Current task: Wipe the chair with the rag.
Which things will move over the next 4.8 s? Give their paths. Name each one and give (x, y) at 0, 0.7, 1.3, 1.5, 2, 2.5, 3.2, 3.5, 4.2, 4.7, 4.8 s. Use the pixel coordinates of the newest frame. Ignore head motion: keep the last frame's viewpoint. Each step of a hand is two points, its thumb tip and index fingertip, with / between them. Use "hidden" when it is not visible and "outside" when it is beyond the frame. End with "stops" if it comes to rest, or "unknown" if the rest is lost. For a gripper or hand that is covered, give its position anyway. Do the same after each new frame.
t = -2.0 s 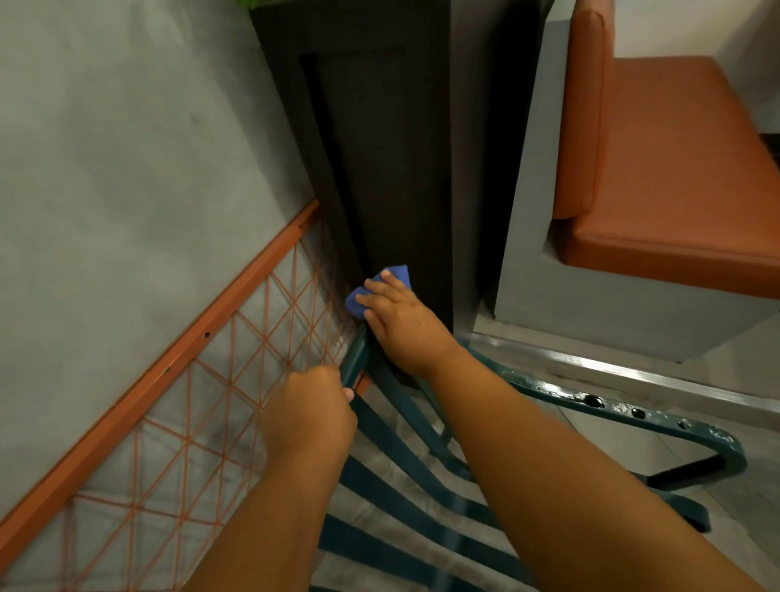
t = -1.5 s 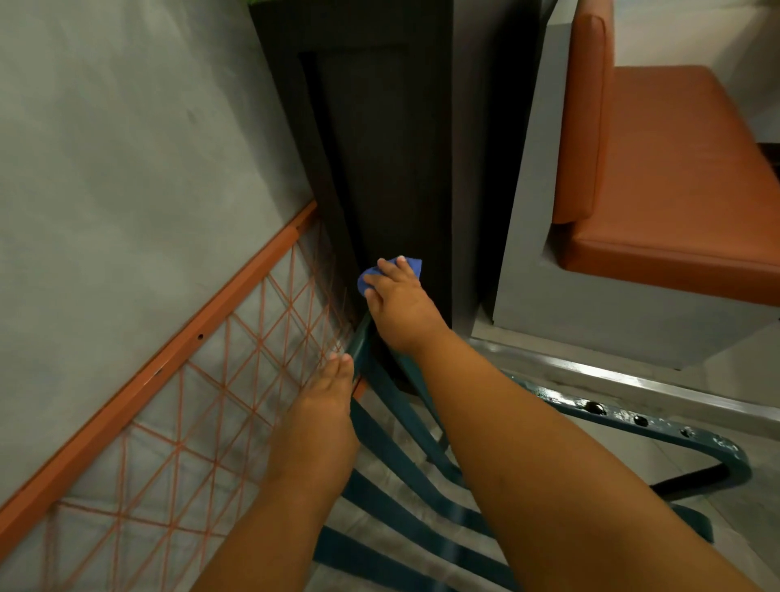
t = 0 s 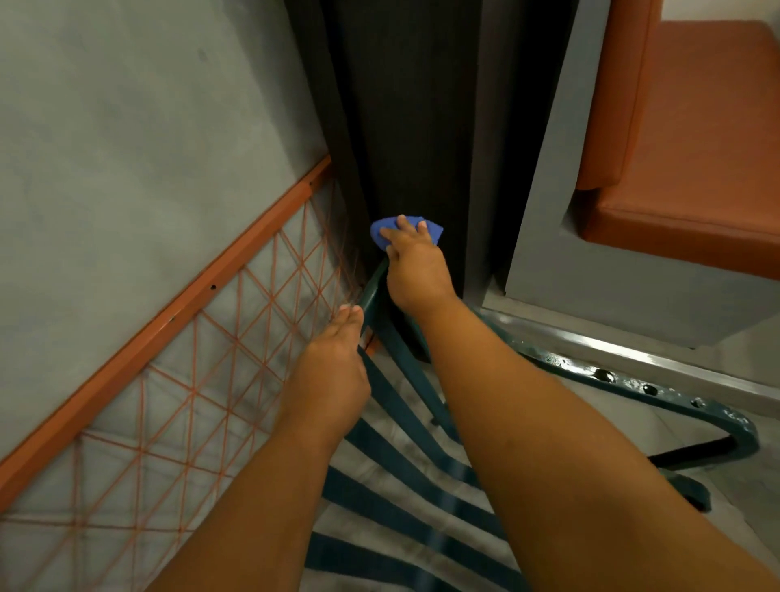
blue rag: (406, 231) (417, 231) (426, 243) (430, 249) (429, 246) (441, 275) (469, 297) (455, 289) (476, 308) (452, 291) (452, 297)
right hand: (397, 253)/(385, 222) (417, 255)/(419, 226) (421, 266)/(424, 239) (433, 269)/(439, 247) (417, 268)/(430, 239) (434, 305)/(435, 270) (473, 329)/(473, 299) (442, 305)/(447, 294) (474, 333)/(472, 298) (439, 309)/(458, 278) (445, 313)/(460, 277)

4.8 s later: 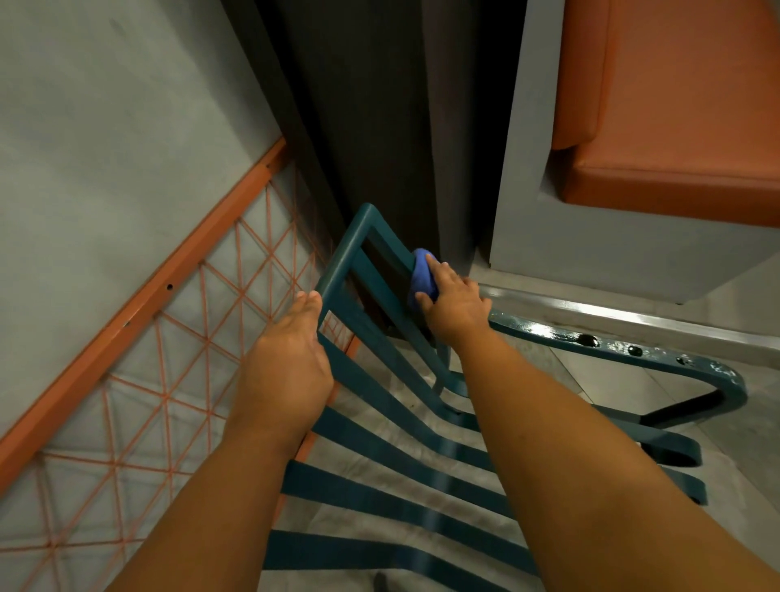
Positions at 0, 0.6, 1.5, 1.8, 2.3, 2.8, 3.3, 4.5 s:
blue rag: (424, 273) (444, 280) (468, 299) (493, 306) (538, 324) (550, 326) (543, 329) (664, 335)
left hand: (307, 333)/(311, 287) (308, 334)/(311, 288) (309, 328)/(311, 290) (348, 264)/(352, 235) (344, 267)/(354, 236) (452, 324)/(483, 270) (475, 359)/(496, 307) (463, 371)/(494, 310)
right hand: (418, 291)/(432, 252) (444, 312)/(443, 265) (479, 342)/(468, 289) (499, 344)/(488, 294) (552, 366)/(531, 315) (556, 365)/(542, 310) (554, 366)/(536, 315) (674, 357)/(675, 323)

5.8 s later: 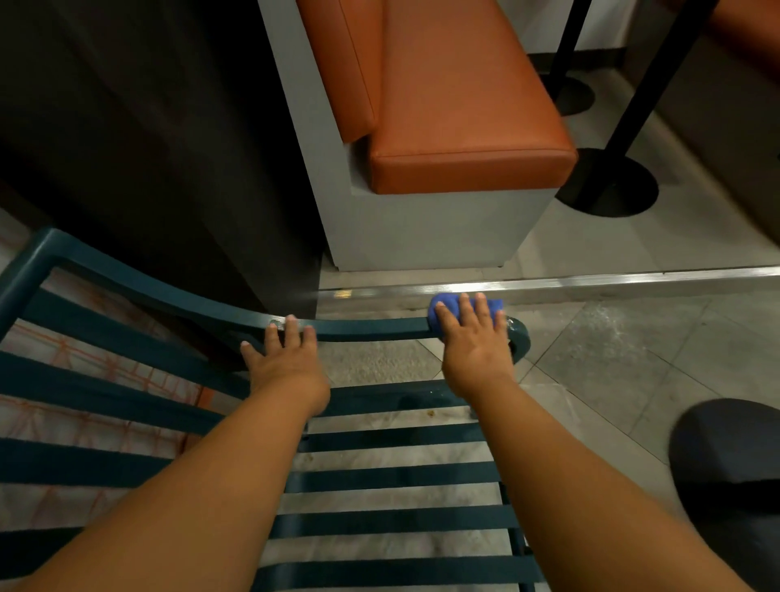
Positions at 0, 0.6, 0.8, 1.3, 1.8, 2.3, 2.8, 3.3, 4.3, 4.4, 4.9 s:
blue rag: (461, 310) (477, 314) (499, 314) (501, 321) (500, 321) (513, 329) (522, 377) (469, 390) (429, 493) (432, 500) (470, 441)
left hand: (305, 388)/(308, 315) (340, 376)/(367, 320) (343, 372)/(369, 318) (340, 376)/(369, 318) (340, 381)/(368, 317) (338, 385)/(368, 318) (382, 369)/(380, 321) (491, 429)/(465, 368) (433, 426)/(453, 431) (410, 406)/(456, 426) (478, 405)/(480, 398)
right hand: (451, 338)/(442, 291) (481, 353)/(458, 302) (494, 331)/(494, 295) (509, 327)/(503, 298) (512, 325)/(501, 298) (518, 344)/(520, 307) (545, 370)/(520, 351) (468, 415)/(466, 364) (389, 438)/(395, 423) (393, 438)/(395, 428) (492, 390)/(443, 391)

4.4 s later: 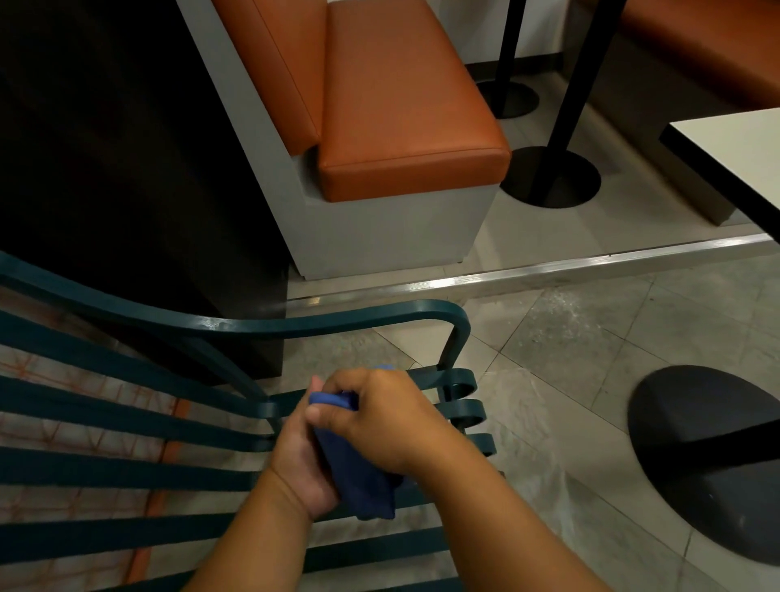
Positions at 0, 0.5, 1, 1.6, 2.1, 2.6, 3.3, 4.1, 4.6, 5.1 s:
blue rag: (355, 459) (393, 407) (494, 339) (458, 337) (461, 332) (406, 311) (263, 321) (129, 307) outside outside
left hand: (338, 382)/(383, 397) (394, 373)/(405, 370) (289, 334)/(285, 303) (303, 345)/(298, 309) (296, 348)/(306, 310) (288, 363)/(292, 306) (183, 377)/(152, 319) (50, 348)/(25, 288) outside outside
right hand: (309, 403)/(315, 397) (405, 358)/(371, 368) (499, 322)/(499, 324) (470, 314)/(456, 323) (471, 315)/(459, 321) (370, 315)/(379, 290) (254, 346)/(238, 319) (142, 330)/(130, 296) outside outside

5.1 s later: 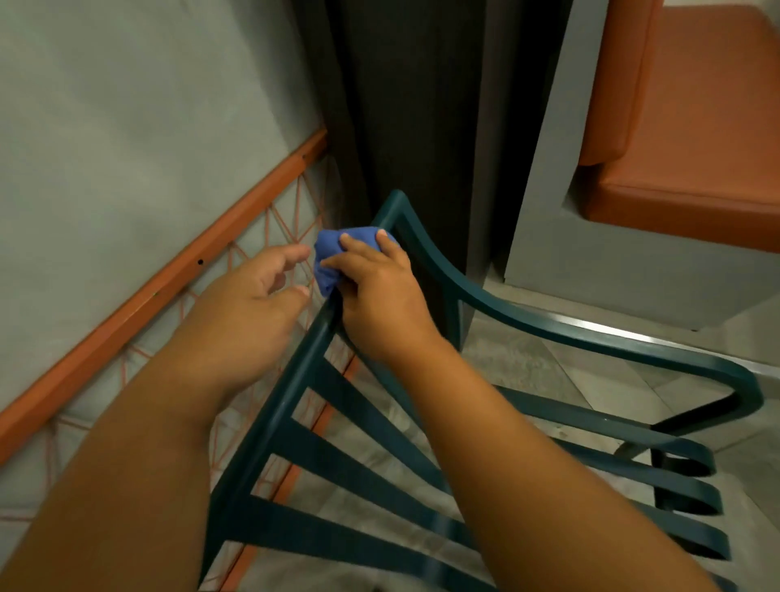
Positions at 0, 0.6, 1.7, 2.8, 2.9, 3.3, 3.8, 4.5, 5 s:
blue rag: (345, 254) (299, 417) (367, 306) (513, 427) (553, 435) (551, 401) (664, 426) (372, 343) (302, 473)
left hand: (305, 281)/(317, 235) (300, 343)/(307, 310) (334, 326)/(315, 327) (430, 454)/(425, 399) (434, 451)/(423, 397) (438, 453)/(424, 402) (434, 460)/(419, 409) (389, 431)/(390, 378) (285, 409)/(295, 346)
right hand: (350, 280)/(326, 258) (286, 457)/(275, 402) (361, 325)/(378, 290) (520, 455)/(514, 416) (559, 470)/(555, 428) (561, 437)/(549, 391) (650, 441)/(659, 430) (370, 387)/(367, 355) unknown

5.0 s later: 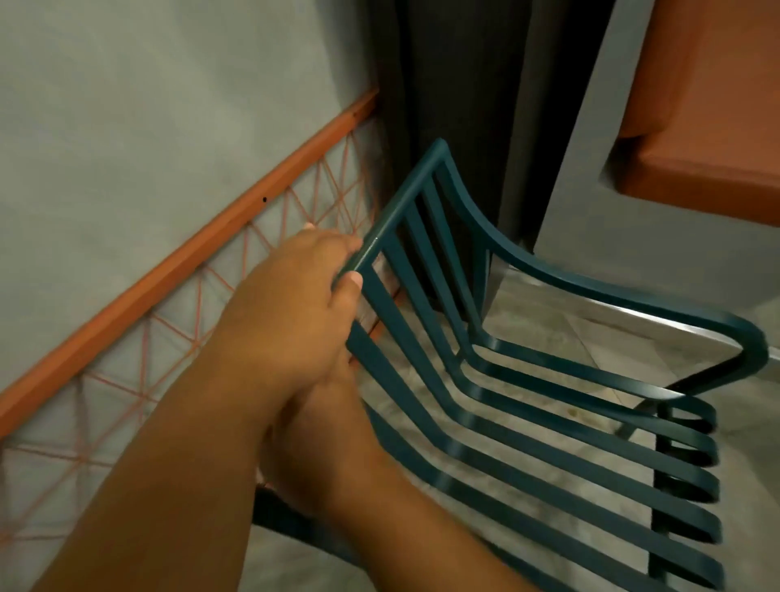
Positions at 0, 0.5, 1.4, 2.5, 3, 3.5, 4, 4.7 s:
blue rag: (354, 340) (267, 464) outside (411, 511) (447, 535) outside outside (421, 531)
left hand: (356, 262)/(363, 224) (290, 355)/(310, 308) (281, 367)/(297, 314) (380, 401)/(363, 333) (379, 433)/(372, 374) (382, 430)/(369, 376) (385, 440)/(375, 393) (376, 447)/(369, 401)

